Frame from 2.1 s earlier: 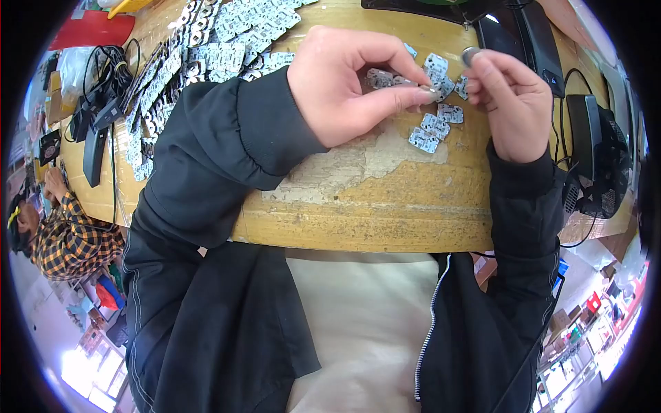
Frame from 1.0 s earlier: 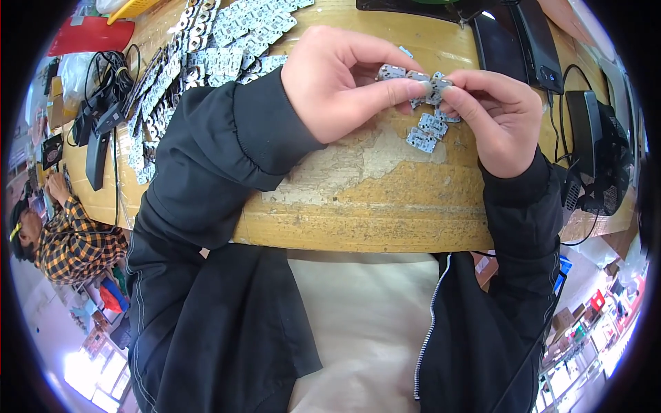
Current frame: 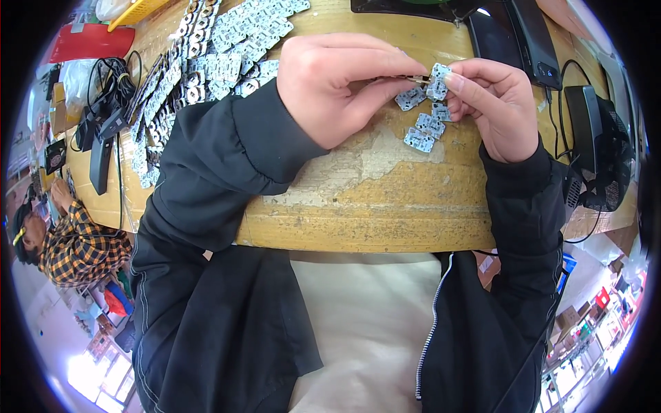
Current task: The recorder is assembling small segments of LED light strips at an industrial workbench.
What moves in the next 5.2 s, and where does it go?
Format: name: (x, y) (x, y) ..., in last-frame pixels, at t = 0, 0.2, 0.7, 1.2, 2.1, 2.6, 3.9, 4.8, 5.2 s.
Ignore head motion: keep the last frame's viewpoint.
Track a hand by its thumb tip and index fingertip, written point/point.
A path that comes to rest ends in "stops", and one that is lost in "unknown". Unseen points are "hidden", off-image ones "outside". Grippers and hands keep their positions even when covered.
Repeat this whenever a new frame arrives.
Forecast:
silver coin cell battery: hidden hidden hidden hidden hidden (456, 81) (441, 87) hidden hidden
short white LED circuit board strip: (409, 78) (414, 80) (413, 76) (411, 83) (410, 91) (399, 65) (417, 81) (412, 76) (409, 74)
left hand: (395, 81)/(417, 68) (392, 78)/(414, 67) (391, 77)/(413, 66) (395, 81)/(414, 69) (408, 102)/(420, 87) (410, 80)/(416, 66) (415, 86)/(423, 81) unknown
right hand: (452, 80)/(441, 72) (446, 85)/(438, 77) (449, 84)/(440, 77) (447, 84)/(439, 77) (450, 80)/(441, 68) (464, 86)/(458, 76) (452, 97)/(444, 82) (443, 98)/(436, 87) (444, 93)/(435, 83)

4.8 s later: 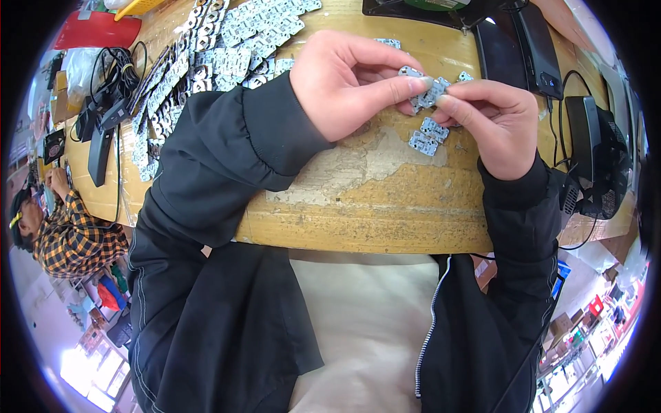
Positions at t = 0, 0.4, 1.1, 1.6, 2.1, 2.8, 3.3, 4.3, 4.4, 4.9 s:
small white LED circuit board: (434, 93) (434, 92) (436, 85) (444, 93) (449, 83) (444, 82) (446, 83) (441, 89) (441, 89) (445, 81)
right hand: (448, 102)/(441, 92) (449, 98)/(440, 88) (452, 95)/(441, 78) (455, 95)/(443, 83) (461, 82)/(446, 71) (455, 82)/(440, 75) (456, 85)/(441, 77) (450, 89)/(436, 81) (450, 88)/(437, 80) (459, 85)/(445, 68)

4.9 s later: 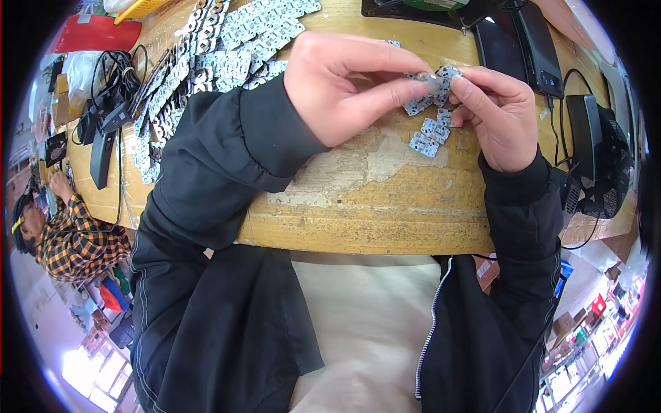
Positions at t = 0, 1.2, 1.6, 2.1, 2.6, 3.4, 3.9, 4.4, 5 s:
silver coin cell battery: hidden (439, 87) (441, 84) hidden hidden hidden hidden (473, 52) (474, 48)
short white LED circuit board strip: (423, 82) (426, 87) (432, 92) (432, 90) (435, 77) (436, 81) (426, 81) (423, 108) hidden
left hand: (416, 88)/(423, 74) (416, 91)/(419, 81) (420, 94)/(426, 86) (425, 76)/(432, 84) (409, 66)/(429, 72) (415, 75)/(432, 79) (406, 66)/(423, 76) (407, 98)/(417, 74) (256, 73)/(226, 44)
right hand: (460, 87)/(446, 69) (449, 100)/(440, 85) (450, 98)/(439, 85) (449, 100)/(436, 87) (450, 89)/(438, 75) (451, 92)/(437, 77) (445, 89)/(432, 77) (476, 61)/(472, 56) (478, 56)/(477, 52)

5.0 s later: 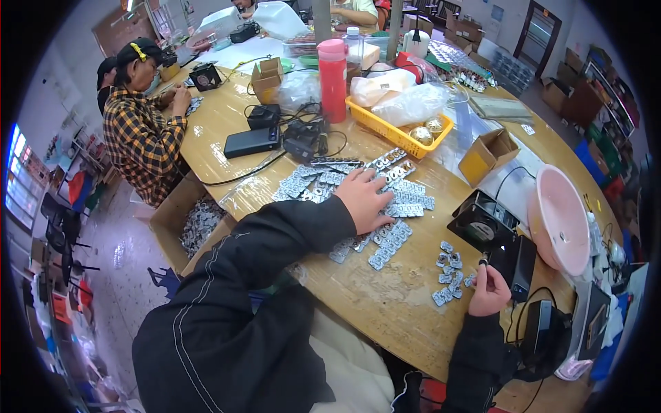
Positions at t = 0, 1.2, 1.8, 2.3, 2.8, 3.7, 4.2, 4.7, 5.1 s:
silver coin cell battery: (482, 263) (471, 268) (456, 271) (455, 273) (448, 275) hidden hidden hidden (455, 275)
long white LED circuit board strip: (390, 245) (390, 245) (445, 265) (445, 268) (441, 274) (444, 267) (428, 273) (427, 272) (420, 275)
left hand: (389, 218)/(390, 193) (428, 210)/(432, 214) (438, 272)/(458, 249) (437, 273)/(458, 253) (437, 279)/(457, 262) (448, 270)/(448, 268) (448, 276)/(450, 281) (447, 276)/(448, 282) (443, 278)/(441, 284)
right hand: (482, 267)/(483, 266) (473, 273)/(474, 271) (458, 275)/(455, 273) (457, 276)/(454, 276) (451, 281)/(449, 278) (461, 278)/(463, 272) (458, 278)/(453, 272) stops

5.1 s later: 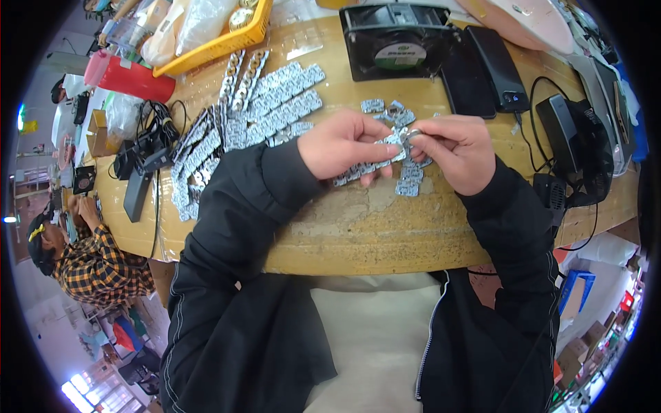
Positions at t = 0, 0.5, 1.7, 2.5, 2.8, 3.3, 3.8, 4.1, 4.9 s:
silver coin cell battery: (412, 134) (413, 135) (424, 133) (429, 123) (428, 136) hidden hidden hidden hidden
long white LED circuit board strip: (369, 163) (366, 162) (388, 147) (392, 152) (396, 148) (398, 162) (393, 145) (388, 148) (385, 132)
left hand: (396, 152)/(401, 158) (395, 146)/(399, 156) (402, 160)/(408, 133) (400, 174)/(408, 150) (403, 168)/(408, 144) (400, 180)/(406, 153) (403, 159)/(404, 154) (402, 157)/(410, 158) (400, 140)/(403, 132)
right hand: (419, 141)/(410, 136) (419, 139)/(407, 131) (429, 120)/(421, 120) (436, 121)/(430, 124) (435, 132)/(430, 133) (420, 154)/(417, 156) (425, 142)/(419, 136) (425, 142)/(415, 138) (425, 128)/(414, 131)

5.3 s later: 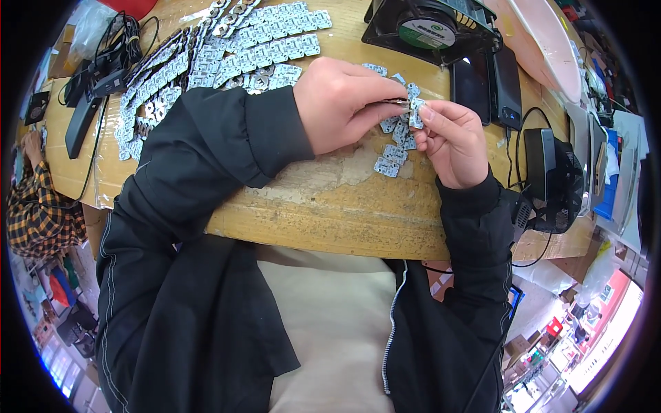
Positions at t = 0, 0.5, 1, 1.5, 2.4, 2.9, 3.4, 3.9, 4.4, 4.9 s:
long white LED circuit board strip: (393, 102) (393, 99) (392, 99) (393, 101) (379, 98) (380, 101) (380, 109) (379, 99) (378, 103) (397, 109)
left hand: (389, 109)/(403, 95) (389, 106)/(403, 92) (386, 105)/(402, 92) (391, 109)/(400, 96) (396, 113)/(400, 106) (397, 116)/(400, 99) (394, 121)/(402, 102) (398, 111)/(397, 105) (402, 119)/(408, 115) (392, 116)/(398, 104)
right hand: (426, 107)/(413, 108) (424, 105)/(412, 104) (422, 108)/(408, 104) (423, 107)/(408, 101) (437, 101)/(424, 97) (428, 111)/(419, 103) (409, 123)/(402, 118) (422, 116)/(412, 108) (425, 121)/(410, 112) (425, 114)/(412, 116)

